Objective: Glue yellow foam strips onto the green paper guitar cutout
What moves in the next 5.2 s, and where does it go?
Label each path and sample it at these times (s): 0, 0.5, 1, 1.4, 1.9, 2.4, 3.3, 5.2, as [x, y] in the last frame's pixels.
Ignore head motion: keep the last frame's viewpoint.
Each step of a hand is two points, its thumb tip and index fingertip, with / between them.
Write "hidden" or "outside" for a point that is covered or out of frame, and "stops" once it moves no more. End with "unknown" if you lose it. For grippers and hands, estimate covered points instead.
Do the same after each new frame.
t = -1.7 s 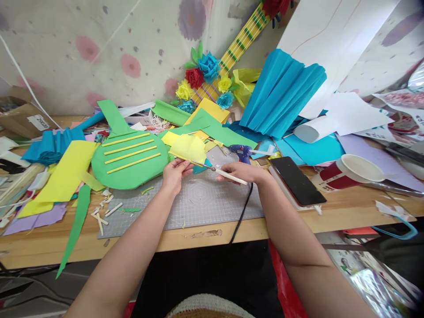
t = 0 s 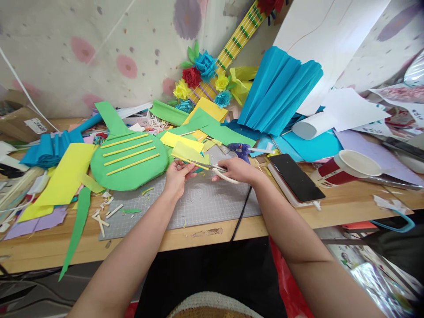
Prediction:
white-handled scissors: [215, 170] [214, 171] [211, 171] [209, 171] [207, 170] [207, 168] [210, 159] [201, 156]
yellow foam sheet: [189, 153] [188, 153] [189, 153] [189, 153] [189, 150] [189, 151] [192, 152] [47, 173]
narrow yellow foam strip: hidden hidden hidden hidden hidden hidden [190, 162] [65, 138]
left hand: [195, 163]/[184, 163] [198, 165]/[185, 162] [202, 167]/[189, 163] [200, 167]/[188, 164] [200, 167]/[186, 165] [201, 166]/[188, 164] [197, 164]/[186, 162] [95, 137]/[90, 138]
right hand: [210, 179]/[225, 176] [210, 182]/[222, 176] [207, 181]/[216, 174] [205, 180]/[216, 173] [203, 178]/[215, 173] [204, 179]/[215, 174] [203, 163]/[214, 167] [205, 164]/[210, 160]

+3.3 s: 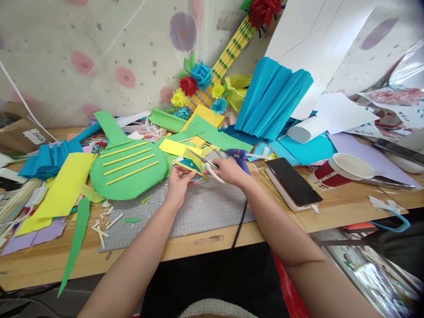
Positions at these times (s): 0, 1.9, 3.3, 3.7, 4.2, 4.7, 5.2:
white-handled scissors: [209, 166] [200, 163] stops
yellow foam sheet: [191, 159] [48, 185] [61, 195] stops
narrow yellow foam strip: [189, 169] [66, 150] [182, 169] [188, 168] [178, 166] stops
blue hot glue gun: [238, 156] [238, 156] [232, 145] [213, 156] [215, 162] [211, 171] [209, 172]
left hand: [197, 171]/[185, 169] [95, 148]/[90, 149] [185, 172]/[185, 168] [191, 177]/[188, 174] [183, 168]/[181, 168] stops
right hand: [202, 170]/[213, 173] [204, 170]/[209, 166] [224, 152]/[222, 155] [205, 164]/[205, 165] [213, 166]/[213, 176] [208, 180]/[216, 183] [207, 181]/[215, 184]

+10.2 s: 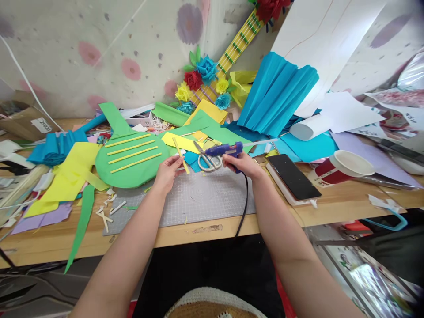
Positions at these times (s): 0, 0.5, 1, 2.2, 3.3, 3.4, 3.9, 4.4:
narrow yellow foam strip: [181, 156] [181, 158] [187, 159] [183, 158] [196, 169] [195, 169] [198, 171] [199, 171]
left hand: [185, 157]/[183, 158] [185, 158]/[183, 160] [192, 160]/[191, 161] [189, 158]/[186, 160] [199, 170]/[196, 172] [200, 171]/[197, 173] [198, 165]/[200, 173] [203, 170]/[199, 172]
right hand: [222, 155]/[226, 165] [225, 158]/[236, 156] [197, 162]/[198, 172] [194, 175]/[199, 177] [202, 162]/[204, 165] [200, 161]/[201, 166] [197, 162]/[203, 168] [196, 162]/[203, 167]

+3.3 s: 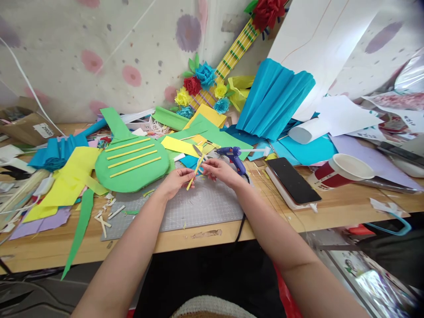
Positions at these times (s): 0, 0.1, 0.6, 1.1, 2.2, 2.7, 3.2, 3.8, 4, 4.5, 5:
narrow yellow foam strip: [195, 173] [194, 173] [197, 175] [198, 175] [195, 172] [188, 167] stops
blue hot glue gun: [232, 155] [232, 155] [232, 155] [232, 155] [232, 155] [232, 155] [230, 154] [213, 163] stops
left hand: [198, 174]/[196, 176] [198, 175]/[196, 177] [197, 169]/[199, 177] [202, 174]/[198, 176] [197, 171]/[195, 173] [192, 165]/[187, 168] [187, 163]/[183, 165] stops
right hand: [201, 166]/[203, 169] [199, 166]/[200, 170] [196, 166]/[202, 172] [195, 166]/[202, 171] [193, 173]/[194, 171] [216, 168]/[225, 169] [225, 160]/[233, 162] [209, 171]/[219, 173] stops

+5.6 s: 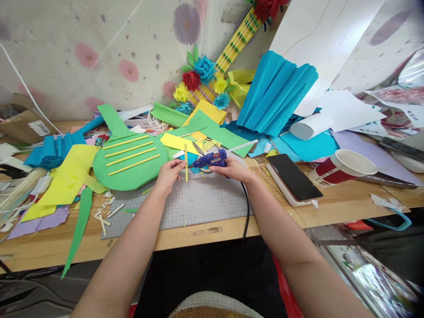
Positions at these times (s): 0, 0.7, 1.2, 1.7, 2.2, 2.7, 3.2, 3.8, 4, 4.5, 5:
narrow yellow foam strip: [186, 163] [188, 164] [189, 166] [189, 168] stops
blue hot glue gun: [212, 159] [214, 156] [216, 155] [216, 154] [217, 153] [219, 152] [221, 152] stops
left hand: [189, 162]/[186, 163] [191, 163]/[187, 165] [191, 165]/[188, 166] [192, 166]/[189, 167] [193, 167]/[190, 168] [193, 168]/[190, 169] stops
right hand: [208, 169]/[220, 171] [210, 165]/[219, 168] [211, 164]/[218, 167] stops

